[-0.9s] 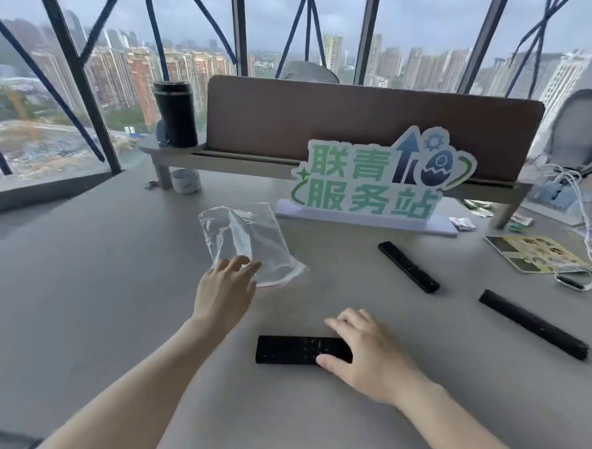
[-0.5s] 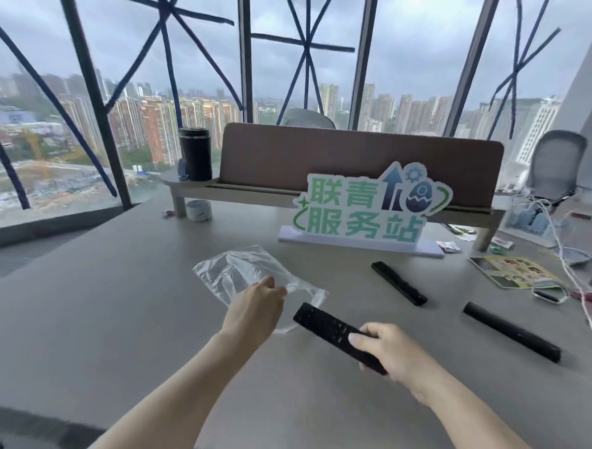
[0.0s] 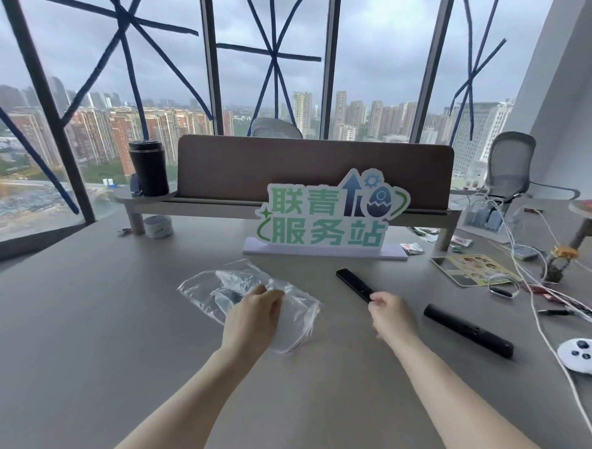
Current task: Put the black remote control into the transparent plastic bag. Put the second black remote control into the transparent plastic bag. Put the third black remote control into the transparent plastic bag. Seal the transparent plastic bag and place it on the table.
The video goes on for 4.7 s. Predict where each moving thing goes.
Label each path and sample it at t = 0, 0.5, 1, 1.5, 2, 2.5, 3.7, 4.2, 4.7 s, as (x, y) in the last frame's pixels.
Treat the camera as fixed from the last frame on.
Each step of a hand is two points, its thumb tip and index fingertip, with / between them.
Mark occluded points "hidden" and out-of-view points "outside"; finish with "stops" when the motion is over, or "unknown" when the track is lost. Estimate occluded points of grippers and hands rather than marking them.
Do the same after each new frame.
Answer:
transparent plastic zip bag: (252, 302) (255, 304) (279, 306) (277, 310) (271, 318) (266, 326) (354, 328) (381, 326) (357, 311)
black remote control: (360, 288) (367, 299) (317, 318) hidden hidden hidden hidden hidden hidden
black remote control: (468, 331) (468, 331) (468, 331) (468, 330) (328, 336) (297, 331) (373, 408) (380, 408) (349, 391)
left hand: (277, 296)/(286, 294) (287, 305)/(293, 307) (323, 291)/(327, 287) (305, 312)/(300, 322) (299, 315)/(301, 325) (280, 340)/(293, 321) (277, 248)/(281, 250) (329, 223)/(330, 231) (326, 208)/(324, 214)
right hand: (377, 307)/(370, 302) (376, 314)/(381, 324) (353, 321)/(340, 328) (479, 339)/(489, 344) (334, 338)/(341, 354) (316, 332)/(320, 313) (408, 228)/(407, 240) (335, 226)/(345, 233) (336, 214)/(343, 224)

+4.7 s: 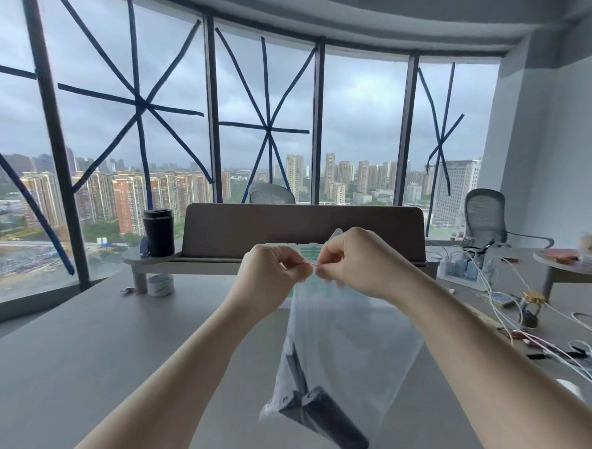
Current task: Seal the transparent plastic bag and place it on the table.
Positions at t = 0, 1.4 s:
transparent plastic zip bag: (340, 352) (288, 333)
black remote control: (334, 419) (286, 396)
left hand: (311, 266)/(310, 272) (243, 258)/(243, 263)
right hand: (319, 271)/(324, 279) (344, 280)/(344, 290)

